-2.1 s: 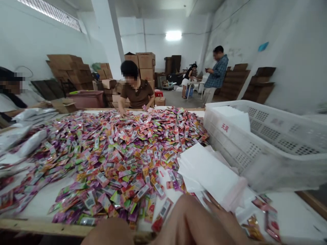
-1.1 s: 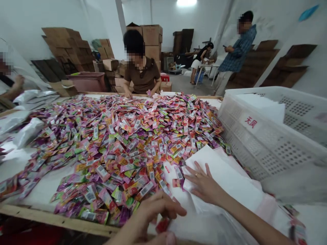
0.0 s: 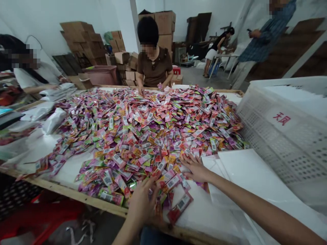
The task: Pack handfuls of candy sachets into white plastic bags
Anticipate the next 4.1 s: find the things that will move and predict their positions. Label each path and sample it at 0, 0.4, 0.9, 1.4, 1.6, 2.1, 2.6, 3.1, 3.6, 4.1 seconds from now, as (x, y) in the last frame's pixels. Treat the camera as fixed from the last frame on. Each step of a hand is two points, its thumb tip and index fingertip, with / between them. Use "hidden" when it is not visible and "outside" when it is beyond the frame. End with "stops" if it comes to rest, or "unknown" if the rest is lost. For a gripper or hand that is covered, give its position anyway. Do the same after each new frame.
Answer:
handful of orange and pink candy sachets: hidden hidden (193, 148) (188, 142) (181, 154) (193, 144) (193, 162) (191, 150) (180, 153) (194, 154)
handful of purple and pink candy sachets: hidden hidden (138, 156) (141, 150) (142, 151) (142, 152) (162, 180) (134, 161) (153, 167) (142, 160)
left hand: (157, 188)/(157, 178) (150, 157)/(150, 153) (137, 159)/(139, 158) (146, 151)/(145, 149) (148, 154)/(145, 154) (147, 155)/(145, 151) (166, 187)/(165, 179) (148, 162)/(143, 165) (155, 171)/(153, 171) (153, 164)/(149, 161)
right hand: (184, 172)/(179, 161) (190, 150)/(191, 153) (192, 149)/(192, 150) (183, 145)/(185, 144) (175, 159)/(180, 160) (189, 142)/(185, 142) (187, 171)/(190, 170) (189, 155)/(187, 150) (178, 158)/(178, 155) (189, 155)/(191, 157)

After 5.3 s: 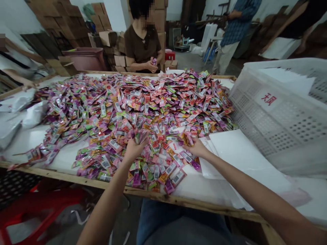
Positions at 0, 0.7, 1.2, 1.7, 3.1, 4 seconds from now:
handful of orange and pink candy sachets: (188, 140) (188, 143) (170, 188) (185, 173) (197, 132) (257, 95)
handful of purple and pink candy sachets: hidden (146, 135) (157, 157) (138, 155) (161, 121) (179, 113)
right hand: (181, 146)/(182, 143) (185, 153)/(182, 147) (169, 177)/(167, 177) (185, 174)/(179, 164) (199, 137)/(195, 132) (238, 95)/(243, 95)

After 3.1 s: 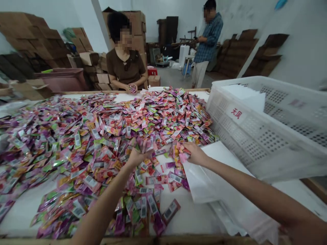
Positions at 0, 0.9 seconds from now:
handful of orange and pink candy sachets: (181, 151) (226, 111)
handful of purple and pink candy sachets: (143, 146) (163, 131)
left hand: (152, 151)/(149, 148) (164, 138)/(168, 132)
right hand: (184, 156)/(180, 152) (211, 111)/(215, 111)

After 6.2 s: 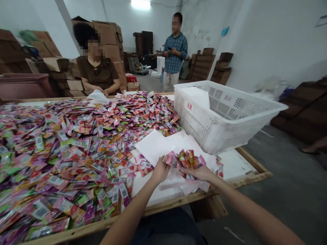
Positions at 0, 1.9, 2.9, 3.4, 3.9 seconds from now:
white plastic bag: (156, 148) (152, 148) (156, 144) (160, 147) (176, 138)
handful of orange and pink candy sachets: (189, 161) (174, 168) (178, 179) (175, 165) (189, 163)
left hand: (170, 163)/(173, 164) (168, 158)/(172, 158) (175, 166)/(177, 166) (166, 173)/(165, 165) (175, 169)/(173, 152)
right hand: (183, 169)/(181, 165) (169, 160)/(169, 156) (175, 168)/(174, 161) (172, 170)/(174, 160) (185, 163)/(186, 157)

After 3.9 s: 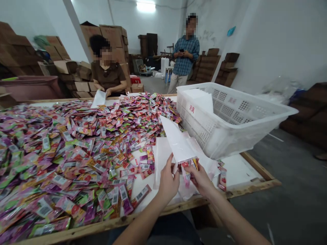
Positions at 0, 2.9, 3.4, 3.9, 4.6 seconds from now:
white plastic bag: (177, 142) (165, 159) (166, 162) (167, 165) (164, 162)
left hand: (175, 173)/(173, 155) (171, 182)/(171, 179) (167, 179)/(165, 181) (172, 186)/(171, 187) (174, 187)/(173, 185)
right hand: (185, 167)/(187, 161) (174, 174)/(172, 175) unknown

